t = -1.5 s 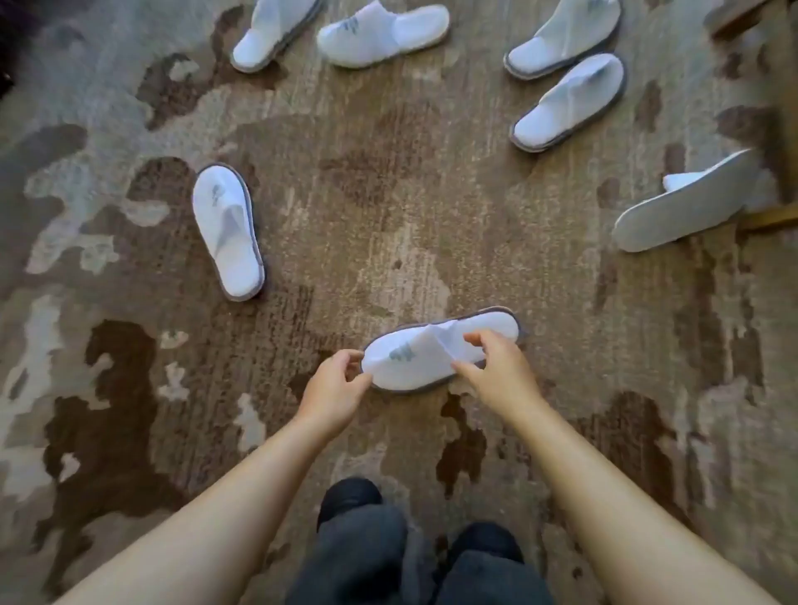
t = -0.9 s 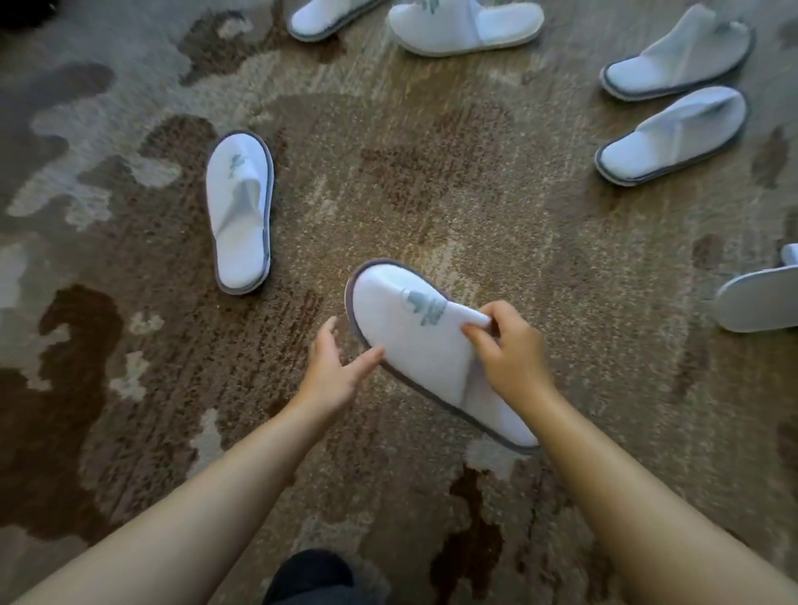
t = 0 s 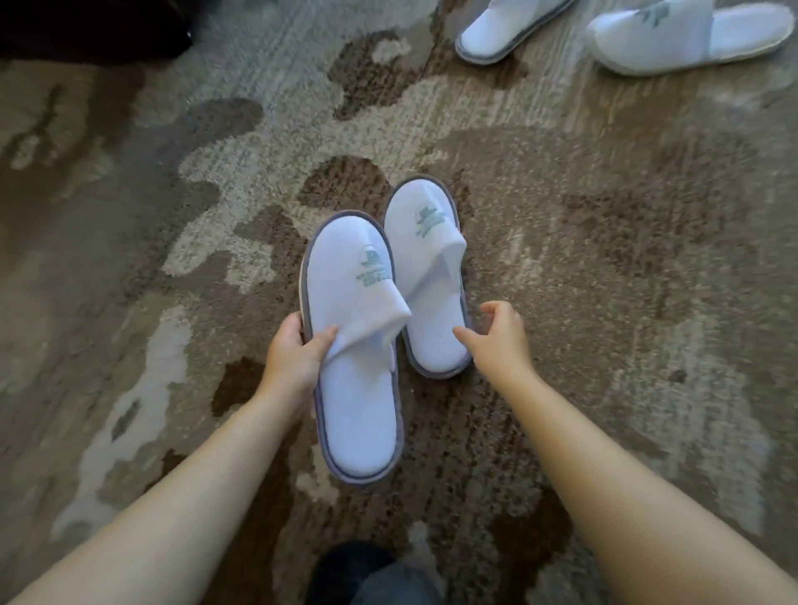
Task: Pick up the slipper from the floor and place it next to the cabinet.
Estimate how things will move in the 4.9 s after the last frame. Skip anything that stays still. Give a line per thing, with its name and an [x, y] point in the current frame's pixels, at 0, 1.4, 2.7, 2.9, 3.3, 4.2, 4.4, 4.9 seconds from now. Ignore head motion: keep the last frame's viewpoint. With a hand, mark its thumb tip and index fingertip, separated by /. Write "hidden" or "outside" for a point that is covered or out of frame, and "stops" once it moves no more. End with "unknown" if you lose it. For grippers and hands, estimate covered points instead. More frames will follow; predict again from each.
white slipper with gray trim: [353, 346] hidden hidden hidden hidden outside outside outside

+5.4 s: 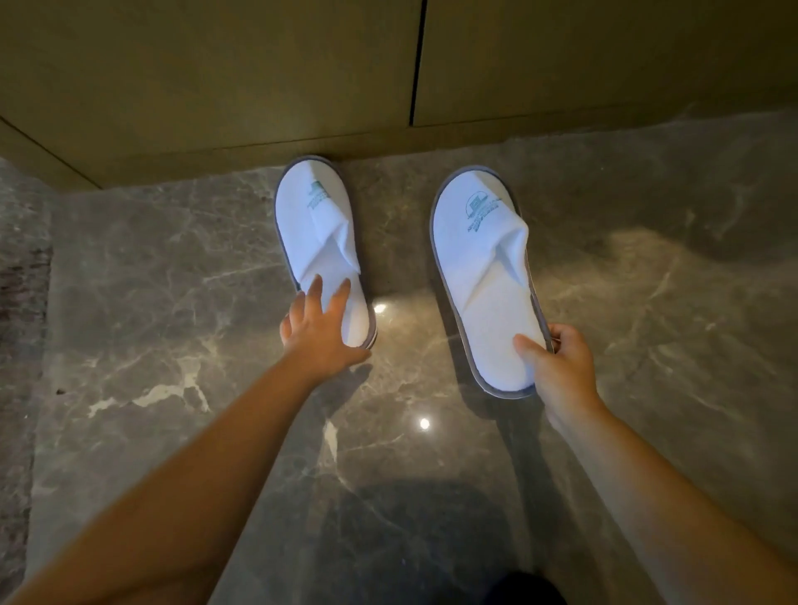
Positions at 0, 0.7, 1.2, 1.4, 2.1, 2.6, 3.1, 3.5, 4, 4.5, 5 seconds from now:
white slipper with gray trim: [489, 282] [639, 253] [606, 238] [605, 236] [638, 210] [632, 206] stops
left hand: [371, 343]/[342, 274] [539, 325]/[512, 268] [543, 321]/[520, 259] [546, 321]/[521, 259] [543, 325]/[515, 265] unknown
right hand: [513, 331]/[531, 326] [681, 295]/[691, 296] [610, 292]/[661, 253] [599, 308]/[647, 254] [621, 274]/[640, 249] unknown

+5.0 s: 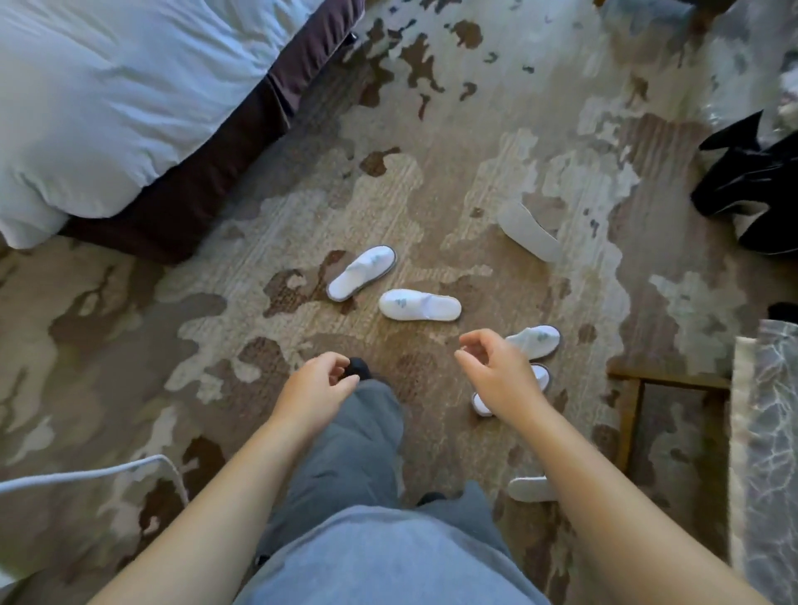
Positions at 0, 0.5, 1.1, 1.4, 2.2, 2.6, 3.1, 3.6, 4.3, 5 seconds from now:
white slipper with gray trim: [362, 273] [362, 273] [362, 273] [364, 272] [368, 249] [409, 151] [588, 76] [744, 344] outside hidden
white slipper with cream trim: [420, 306] [420, 306] [420, 306] [420, 306] [414, 291] [469, 192] [637, 152] [633, 451] outside hidden
left hand: [356, 372]/[350, 361] [371, 259]/[369, 253] [359, 288]/[349, 269] [358, 289]/[342, 270] [361, 265]/[348, 259] [395, 173]/[381, 160] [560, 89]/[553, 73] [705, 316]/[720, 299] outside unknown
right hand: [453, 347]/[454, 337] [416, 268]/[424, 262] [402, 296]/[407, 284] [403, 298]/[408, 288] [417, 275]/[422, 273] [483, 171]/[489, 166] [688, 119]/[705, 112] [749, 509]/[739, 523] unknown

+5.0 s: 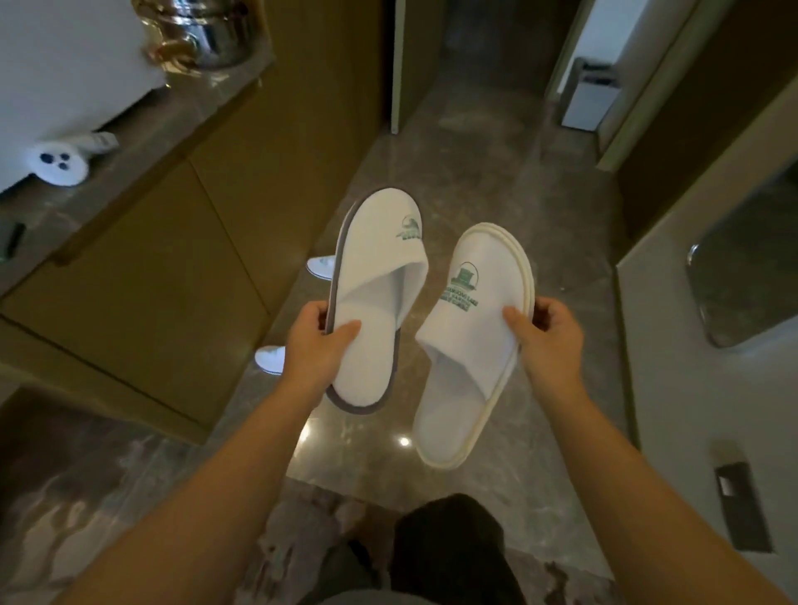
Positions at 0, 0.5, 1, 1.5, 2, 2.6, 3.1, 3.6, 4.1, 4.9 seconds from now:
white slipper with gray trim: [375, 299] [402, 145] [363, 118] [353, 163] [352, 235] [359, 241] [355, 238] [350, 233] [352, 233] [332, 286]
white slipper with cream trim: [474, 343] [459, 169] [404, 129] [383, 175] [376, 240] [377, 249] [367, 246] [354, 235] stops
left hand: [356, 316]/[340, 308] [386, 179]/[376, 177] [356, 152]/[351, 153] [350, 193]/[349, 193] [349, 256]/[345, 258] [354, 261]/[350, 262] [349, 259]/[346, 259] [343, 256]/[342, 254] [348, 256]/[346, 257] [345, 326]/[327, 331]
right hand: [503, 302]/[516, 296] [469, 143]/[475, 137] [408, 117]/[412, 107] [382, 165]/[384, 162] [373, 229]/[374, 227] [378, 260]/[383, 249] [381, 261]/[378, 243] [370, 247]/[369, 233] [358, 257]/[355, 256] [338, 301]/[337, 297]

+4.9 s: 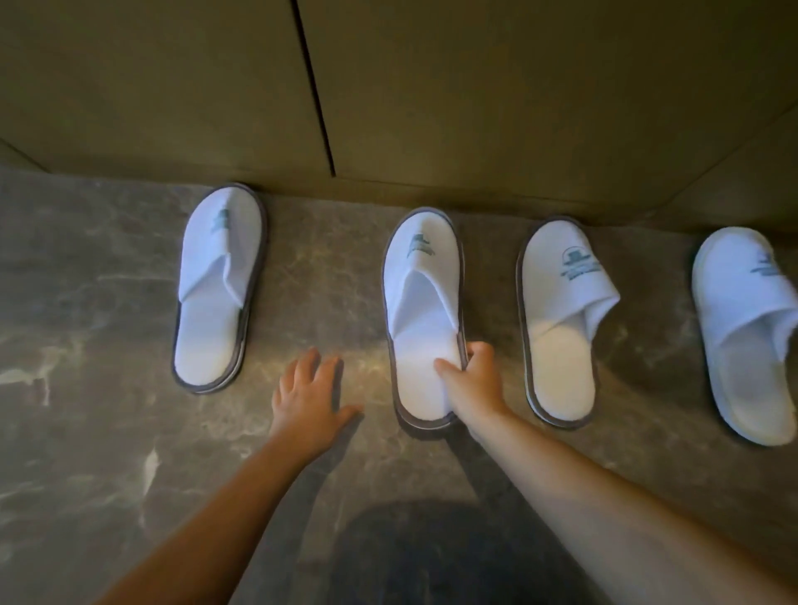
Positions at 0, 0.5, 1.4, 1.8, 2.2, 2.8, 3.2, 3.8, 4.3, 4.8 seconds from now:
white slipper with gray trim: [424, 319] [420, 307] [401, 246] stops
left hand: [360, 400]/[333, 347] [363, 424]/[340, 359] unknown
right hand: [433, 355]/[455, 343] [389, 398]/[436, 341] unknown

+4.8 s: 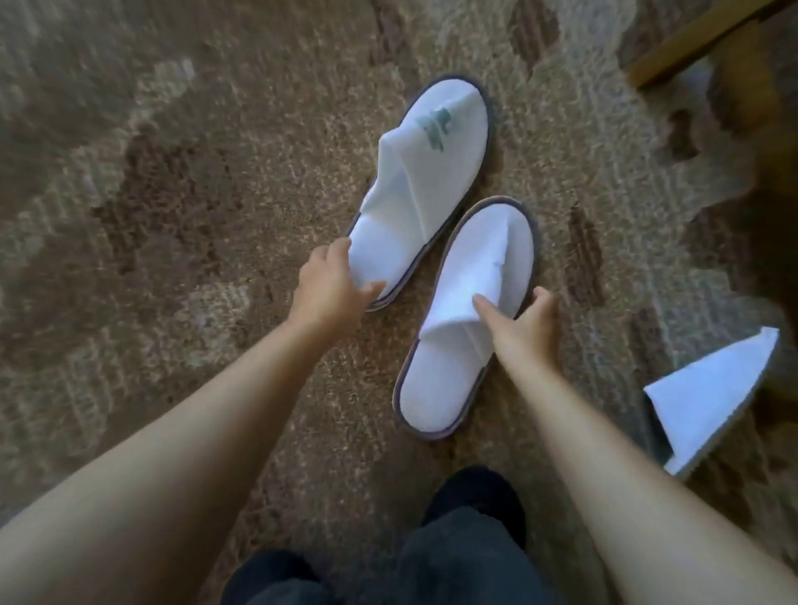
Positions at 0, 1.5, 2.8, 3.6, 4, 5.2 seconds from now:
white slipper with gray trim: [418, 191] hidden hidden hidden hidden outside
white slipper with gray trim: [465, 317] hidden hidden hidden hidden outside

